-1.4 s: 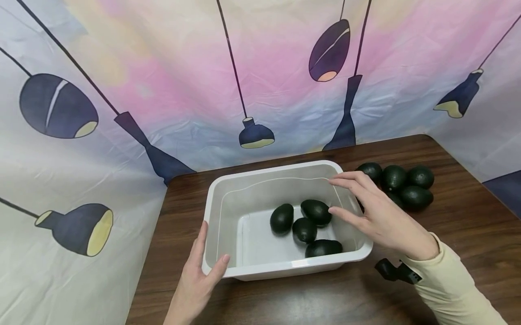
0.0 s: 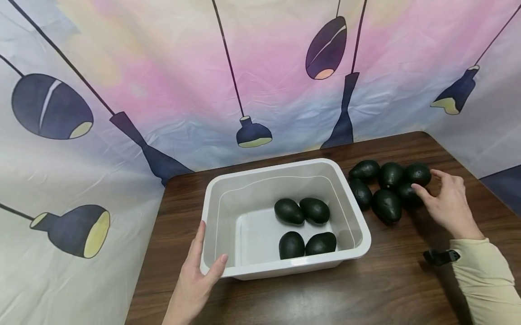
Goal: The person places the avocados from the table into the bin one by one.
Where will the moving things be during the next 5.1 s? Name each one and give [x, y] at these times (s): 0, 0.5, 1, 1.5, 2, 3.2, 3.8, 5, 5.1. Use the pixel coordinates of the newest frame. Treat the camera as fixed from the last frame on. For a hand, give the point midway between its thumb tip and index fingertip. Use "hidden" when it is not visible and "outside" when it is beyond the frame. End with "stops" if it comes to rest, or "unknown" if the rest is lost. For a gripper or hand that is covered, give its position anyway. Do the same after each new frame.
dark green avocado: [410, 195] [413, 192] [412, 192] [410, 191] [412, 192] [418, 182] [413, 176] [372, 184] [367, 184]
right hand: [420, 178] [407, 182] [405, 184] [405, 184] [406, 185] [411, 176] [404, 172] [363, 183] [358, 186]

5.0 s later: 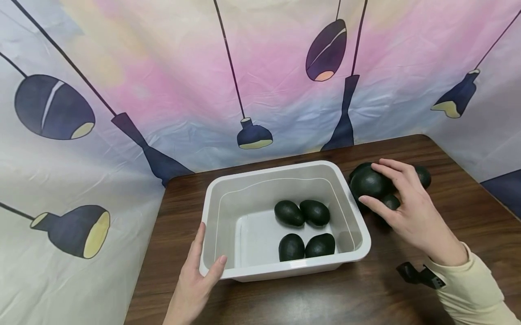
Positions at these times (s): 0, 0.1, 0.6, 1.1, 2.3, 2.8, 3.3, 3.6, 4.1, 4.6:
dark green avocado: [371, 185] [366, 186] [339, 197] [261, 247] stops
right hand: [363, 185] [358, 188] [330, 199] [322, 196] [395, 178] [382, 191] [377, 197] stops

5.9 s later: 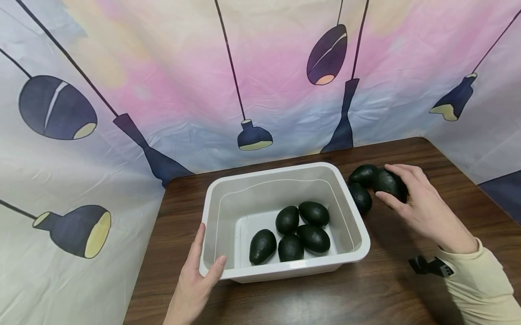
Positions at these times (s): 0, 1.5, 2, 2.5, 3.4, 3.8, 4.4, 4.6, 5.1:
dark green avocado: [390, 186] [324, 191] [292, 226] stops
dark green avocado: [415, 180] [415, 180] [415, 180] [415, 180] [415, 180] [414, 178] [418, 179] [422, 178] [422, 164]
right hand: [376, 181] [313, 190] [326, 177] [386, 144] [416, 167] [412, 170] [418, 171] [422, 170] [419, 157]

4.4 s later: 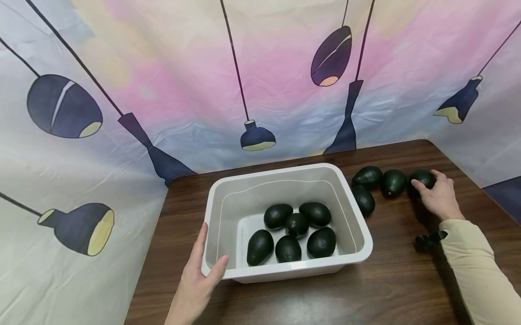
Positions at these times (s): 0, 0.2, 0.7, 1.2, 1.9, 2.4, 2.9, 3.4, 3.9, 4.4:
dark green avocado: [422, 181] [426, 180] [426, 166] [408, 149] [364, 163] [338, 177] [326, 224] stops
right hand: [421, 174] [425, 172] [423, 159] [404, 148] [360, 166] [335, 182] [355, 166] [369, 163] [357, 186] [356, 193]

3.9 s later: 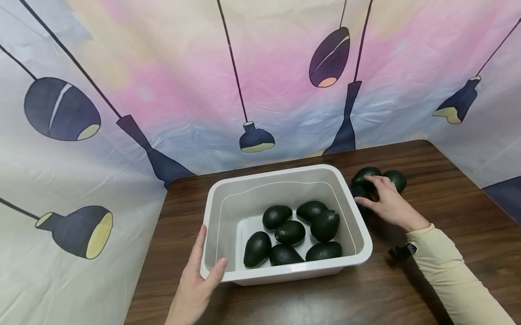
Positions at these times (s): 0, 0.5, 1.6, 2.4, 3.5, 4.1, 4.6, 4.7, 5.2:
dark green avocado: [361, 199] [363, 197] [363, 198] [371, 173] [333, 180] [294, 251] stops
right hand: [356, 187] [355, 194] [354, 195] [360, 171] [323, 185] [338, 174] [387, 149] [391, 151] [391, 165]

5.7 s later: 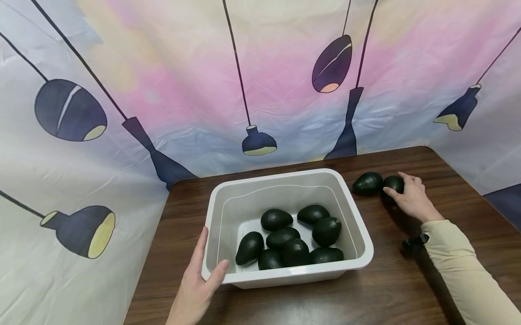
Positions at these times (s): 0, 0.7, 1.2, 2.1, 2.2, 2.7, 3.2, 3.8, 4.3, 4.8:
dark green avocado: [393, 188] [392, 188] [392, 187] [397, 165] [395, 161] [369, 159] [336, 176] [290, 216] stops
right hand: [388, 179] [387, 181] [386, 181] [390, 160] [387, 157] [362, 160] [330, 179] [341, 170] [376, 155] [368, 172]

